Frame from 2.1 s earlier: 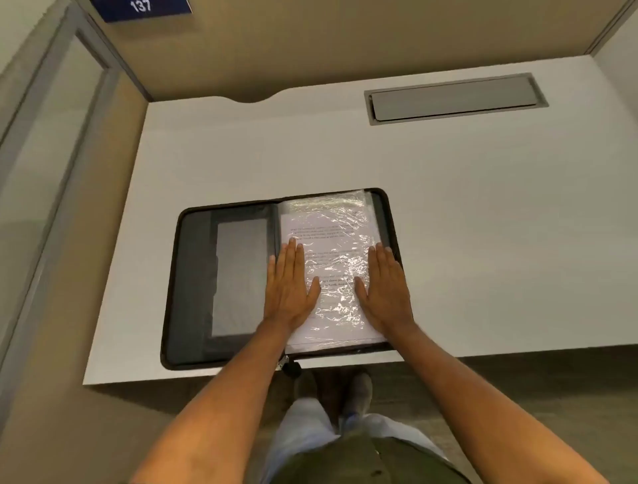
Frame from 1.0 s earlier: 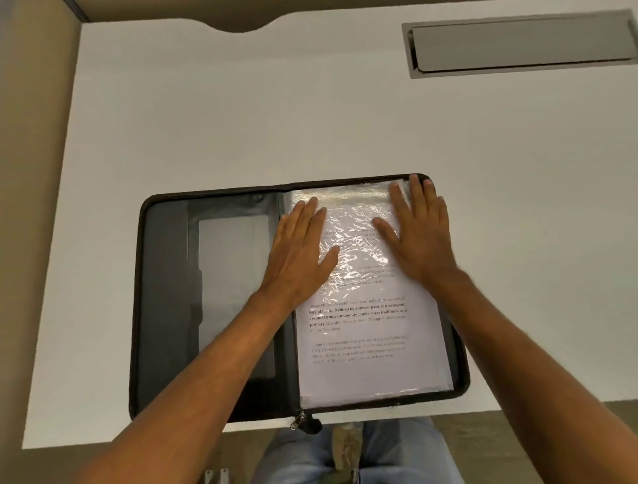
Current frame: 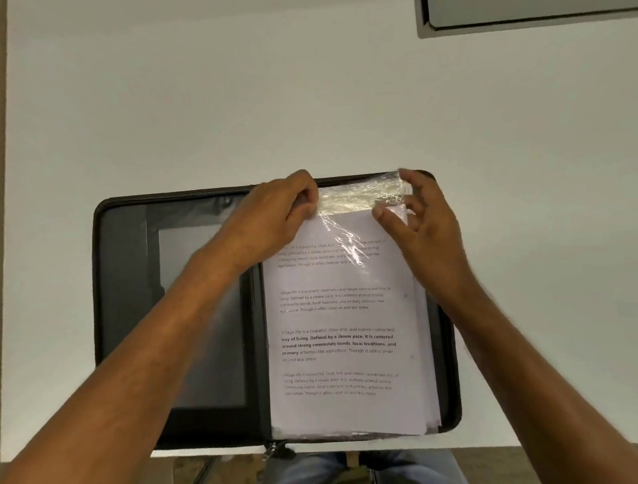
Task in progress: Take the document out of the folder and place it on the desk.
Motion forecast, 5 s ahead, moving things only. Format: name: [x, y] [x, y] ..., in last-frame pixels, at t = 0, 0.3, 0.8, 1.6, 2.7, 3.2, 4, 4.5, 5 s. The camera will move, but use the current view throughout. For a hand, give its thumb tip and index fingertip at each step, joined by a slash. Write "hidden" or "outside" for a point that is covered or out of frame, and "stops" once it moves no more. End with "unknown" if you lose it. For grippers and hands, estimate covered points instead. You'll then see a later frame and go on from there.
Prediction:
printed paper sheet: [341, 319] [342, 320] [343, 325] [332, 208] [313, 86] [308, 83] stops
clear plastic sleeve: [341, 305] [342, 308] [343, 314] [341, 311] [346, 297] [346, 305] [236, 349] [181, 329] [194, 325]
left hand: [314, 209]/[315, 204] [313, 182]/[317, 198] [312, 217]/[311, 220] [286, 100]/[271, 84] [250, 59]/[249, 77] [267, 90]/[236, 57] [173, 255]/[229, 262] [91, 288]/[134, 303] [150, 298]/[114, 284]
right hand: [379, 211]/[395, 180] [398, 213]/[391, 212] [404, 212]/[388, 210] [392, 231]/[387, 229] [391, 231]/[387, 230] [389, 238]/[388, 232] [252, 326]/[213, 330] [142, 385]/[166, 326] [322, 249]/[342, 204]

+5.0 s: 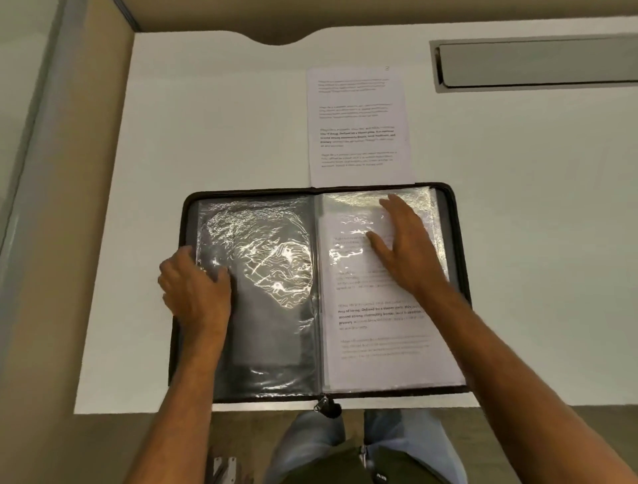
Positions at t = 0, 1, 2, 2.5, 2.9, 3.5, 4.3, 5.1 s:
printed paper sheet: [387, 296] [385, 300] [381, 262] [378, 199] [372, 202] [363, 141] [357, 126] [357, 126]
clear plastic sleeve: [387, 286] [389, 283] [388, 283] [387, 291] [388, 294] [391, 288] [391, 290] [293, 284]
left hand: [233, 267]/[206, 253] [354, 203]/[366, 207] [374, 180]/[372, 181] [366, 117]/[365, 112] [329, 163]/[319, 153] [314, 112]/[315, 116] [323, 143]/[318, 129] [243, 215]/[283, 235]
right hand: [372, 233]/[388, 201] [424, 220]/[438, 197] [420, 224]/[422, 214] [419, 227]/[416, 220] [425, 229]/[419, 223] [424, 233]/[421, 225] [429, 240]/[426, 235] [303, 261]/[279, 255]

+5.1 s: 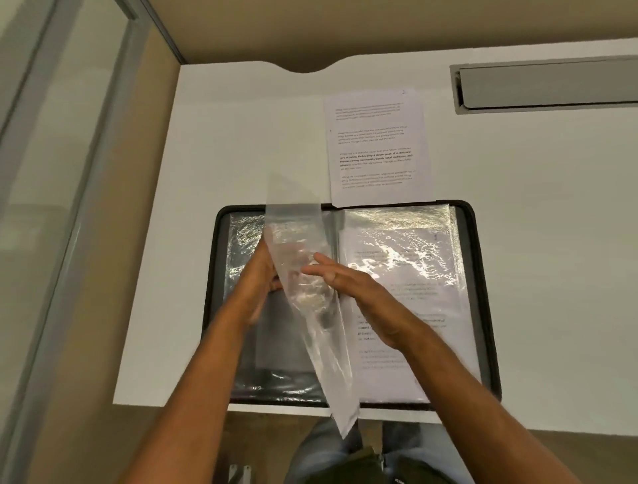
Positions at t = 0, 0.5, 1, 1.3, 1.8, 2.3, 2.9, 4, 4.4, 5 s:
printed paper sheet: [407, 311] [407, 311] [407, 311] [407, 311] [407, 311] [405, 315] [399, 270] [390, 227] [378, 179] [376, 145]
clear plastic sleeve: [312, 294] [279, 303] stops
left hand: [269, 228]/[304, 248] [232, 261]/[248, 275] [263, 274]/[245, 255] [348, 256]/[343, 233] [377, 218]/[387, 223] [394, 224]/[397, 224] [390, 191]/[391, 194] [350, 196]/[350, 190] [337, 148]/[335, 148] [334, 109]/[334, 113]
right hand: [322, 273]/[300, 267] [273, 332]/[271, 299] [398, 258]/[417, 228] [419, 248]/[437, 220] [432, 250]/[446, 221] [449, 242]/[439, 239] [447, 246]/[447, 236] [449, 259]/[444, 254] stops

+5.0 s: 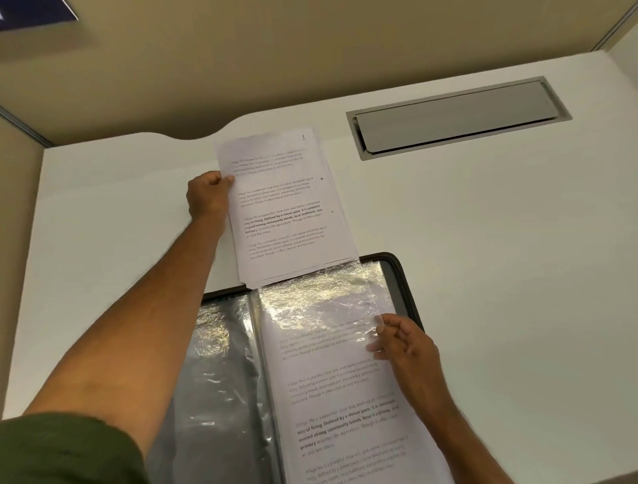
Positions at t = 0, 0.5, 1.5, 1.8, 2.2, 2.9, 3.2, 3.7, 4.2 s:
printed paper sheet: [344, 399] [344, 399] [344, 399] [344, 399] [344, 399] [344, 399] [348, 409] [347, 401] [320, 295]
clear plastic sleeve: [341, 379] [352, 385] [209, 411] [209, 406] stops
left hand: [231, 177]/[233, 181] [249, 249]/[241, 233] [92, 410]/[156, 414] [140, 419]/[138, 440] [232, 385]/[218, 360] [294, 300]/[307, 304] [293, 296]/[311, 299] [321, 299]/[319, 297] [298, 214]/[296, 215]
right hand: [383, 330]/[377, 321] [380, 343]/[373, 337] outside/[171, 445] [247, 431]/[250, 375] [343, 323]/[368, 280] [368, 313]/[373, 279] [367, 315]/[363, 302] [365, 317]/[361, 307] [376, 319]/[370, 314]

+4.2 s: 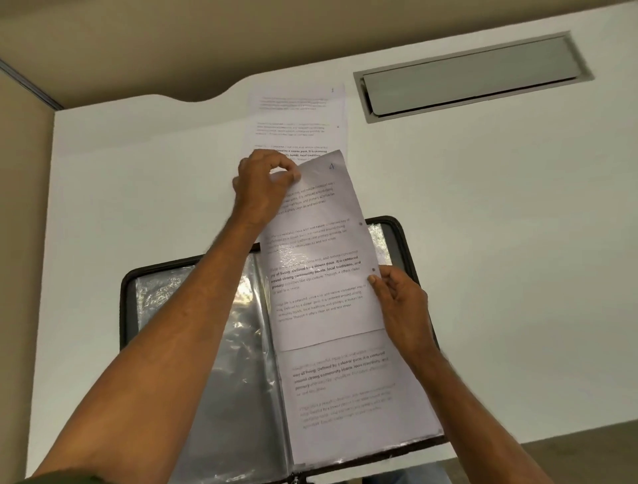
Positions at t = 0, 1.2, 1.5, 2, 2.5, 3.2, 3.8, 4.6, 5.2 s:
printed paper sheet: [321, 252] [302, 179] [295, 155] stops
printed paper sheet: [354, 394] [354, 394] [354, 394] [354, 394] [354, 394] [354, 394] [354, 394] [354, 394] [347, 351]
clear plastic sleeve: [345, 347] [341, 340] [337, 319] [339, 321] [348, 335] [212, 395] [213, 366] stops
left hand: [301, 173]/[299, 173] [248, 146]/[249, 147] [247, 121]/[249, 120] [267, 171]/[252, 152] [268, 207]/[260, 191] [149, 324]/[195, 329] [153, 361]/[155, 367] [293, 300]/[284, 273] [299, 263]/[317, 262]
right hand: [375, 277]/[370, 273] [382, 281]/[374, 275] [381, 280]/[374, 273] [380, 282]/[373, 272] [371, 287]/[364, 285] [192, 358]/[175, 352] [193, 387]/[187, 360] [365, 276]/[379, 243] [371, 279]/[387, 246]

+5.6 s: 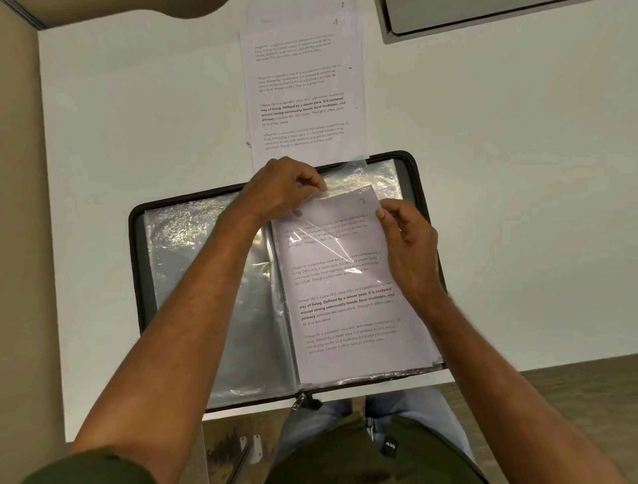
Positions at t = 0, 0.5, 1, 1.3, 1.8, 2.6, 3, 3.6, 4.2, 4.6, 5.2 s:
printed paper sheet: [349, 287] [345, 256] [334, 194] [334, 190] [320, 150] [303, 95] stops
clear plastic sleeve: [349, 276] [353, 278] [354, 281] [355, 280] [356, 280] [356, 270] [336, 275] [212, 306] [220, 302] stops
left hand: [314, 190]/[324, 190] [328, 173]/[325, 175] [308, 102]/[310, 94] [280, 146]/[260, 129] [268, 117]/[267, 115] [252, 72]/[229, 61] [275, 233]/[267, 213] [128, 277]/[176, 280] [262, 285]/[257, 265] [304, 219]/[298, 191] [313, 186]/[323, 186]
right hand: [383, 211]/[376, 205] [383, 219]/[381, 211] [388, 227]/[383, 221] [391, 228]/[384, 222] [392, 230]/[388, 221] [388, 228]/[384, 221] [348, 238]/[331, 243] [194, 310]/[179, 294] [352, 217]/[377, 180] [362, 220]/[356, 199] [378, 170]/[369, 167]

